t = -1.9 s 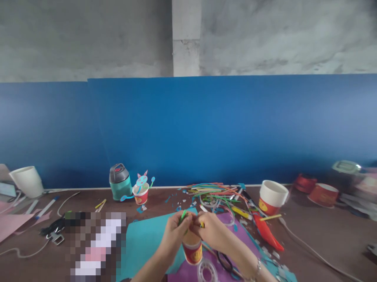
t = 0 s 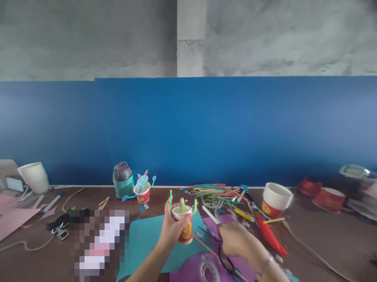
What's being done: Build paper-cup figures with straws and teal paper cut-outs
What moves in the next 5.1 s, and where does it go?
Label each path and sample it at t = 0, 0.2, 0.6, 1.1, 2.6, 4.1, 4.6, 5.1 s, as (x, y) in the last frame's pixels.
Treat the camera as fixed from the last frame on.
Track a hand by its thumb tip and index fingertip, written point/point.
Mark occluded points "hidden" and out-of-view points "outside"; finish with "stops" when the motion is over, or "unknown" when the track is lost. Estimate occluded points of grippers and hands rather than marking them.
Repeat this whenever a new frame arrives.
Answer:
red paper cup with green and yellow straws: (184, 226) (183, 225) (184, 227) (185, 229) (183, 219) (197, 239) (198, 240) (201, 245)
black-handled scissors: (223, 257) (226, 258) (230, 236) (226, 207) (212, 243) (213, 247) stops
left hand: (190, 212)/(174, 197) (189, 211)/(172, 196) (191, 213)/(179, 198) (194, 215)/(181, 200) (185, 212)/(168, 196) (191, 214)/(196, 216) (192, 215)/(194, 220) (191, 218)/(192, 232)
right hand: (227, 248)/(219, 240) (231, 261)/(218, 243) (235, 237)/(224, 232) (221, 211)/(219, 206) (218, 245)/(213, 238) (193, 211)/(191, 216) (194, 213)/(192, 218) (195, 211)/(195, 217)

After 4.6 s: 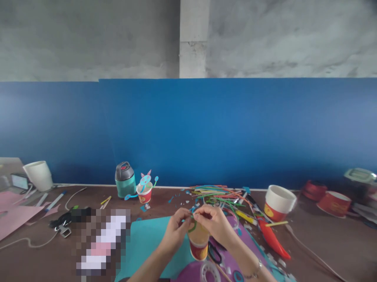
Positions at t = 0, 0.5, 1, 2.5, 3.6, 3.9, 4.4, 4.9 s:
red paper cup with green and yellow straws: (199, 242) (202, 247) (201, 249) (198, 234) (198, 253) (198, 254) (198, 255) (194, 229)
left hand: (193, 217)/(195, 222) (192, 220)/(193, 234) (192, 218)/(193, 228) (191, 214)/(190, 219) (199, 224)/(194, 232) (196, 219)/(190, 230) (195, 218)/(191, 229) (201, 228)/(199, 210)
right hand: (195, 214)/(193, 219) (196, 212)/(196, 218) (195, 214)/(195, 220) (199, 212)/(198, 216) (199, 227)/(208, 233) (195, 220)/(205, 230) (193, 219)/(204, 229) (200, 205)/(206, 217)

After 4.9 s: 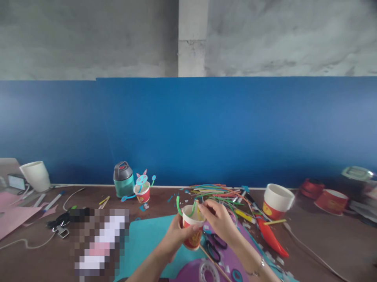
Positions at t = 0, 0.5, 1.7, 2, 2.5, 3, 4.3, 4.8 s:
red paper cup with green and yellow straws: (193, 228) (187, 221) (189, 226) (186, 232) (185, 236) (183, 202) (167, 198) (169, 201)
left hand: (200, 227)/(198, 209) (190, 216)/(191, 204) (185, 207)/(185, 202) (185, 207)/(187, 208) (184, 208)/(186, 207) (157, 205)/(159, 199) unknown
right hand: (199, 204)/(205, 216) (199, 204)/(197, 207) unknown

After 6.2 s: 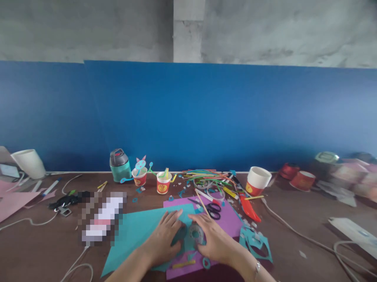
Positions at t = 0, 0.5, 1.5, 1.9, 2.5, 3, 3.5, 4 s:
white marker with red end: (207, 197) (207, 197) (207, 197) (204, 195) (212, 181) (201, 187) (205, 185) (207, 185)
thin wooden stick: (207, 214) (212, 223) stops
left hand: (176, 244)/(186, 230) (201, 256)/(195, 228) (194, 248)/(201, 220) (197, 253)/(195, 226) (191, 239)/(195, 221) (198, 255)/(198, 231) (196, 238)/(196, 220) (197, 251)/(195, 230)
right hand: (201, 245)/(188, 216) (213, 207)/(207, 207) (219, 205)/(212, 202) (214, 200)/(207, 190) (217, 192)/(213, 189) (206, 195)/(206, 200) (209, 192)/(207, 194) (210, 191)/(208, 195)

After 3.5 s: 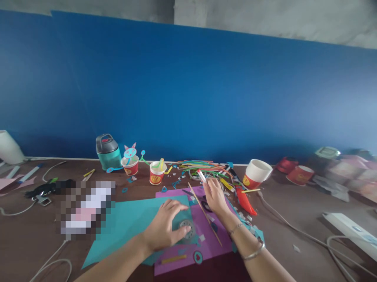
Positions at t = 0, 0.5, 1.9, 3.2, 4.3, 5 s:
white marker with red end: (202, 177) (204, 177) (204, 176) (167, 210) (174, 203) (187, 202)
left hand: (189, 229)/(189, 211) (189, 242)/(188, 220) (196, 275)/(195, 232) (194, 253)/(198, 230) (191, 250)/(195, 231) (186, 254)/(195, 231)
right hand: (205, 183)/(203, 185) (206, 183)/(203, 186) (206, 182)/(204, 185) (166, 215)/(173, 220) (173, 204)/(180, 212) (185, 201)/(189, 210)

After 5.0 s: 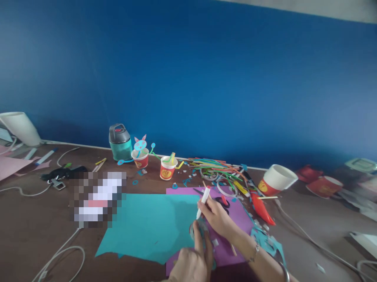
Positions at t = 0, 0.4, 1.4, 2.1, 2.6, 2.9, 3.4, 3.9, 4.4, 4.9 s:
white marker with red end: (203, 204) (218, 214) (212, 231) (214, 231) outside (192, 279) (183, 272) (191, 274) outside (231, 261)
left hand: (197, 256)/(207, 234) (203, 279)/(206, 233) (200, 269)/(202, 233) (197, 235)/(196, 235) (199, 239)/(198, 237) stops
right hand: (198, 202)/(202, 211) (210, 211)/(211, 220) (214, 242)/(201, 224) (207, 247)/(204, 224) (218, 269)/(210, 270) (198, 270)/(188, 269) (190, 268)/(182, 242) (196, 265)/(188, 260) (214, 275)/(201, 271) (219, 261)/(212, 258)

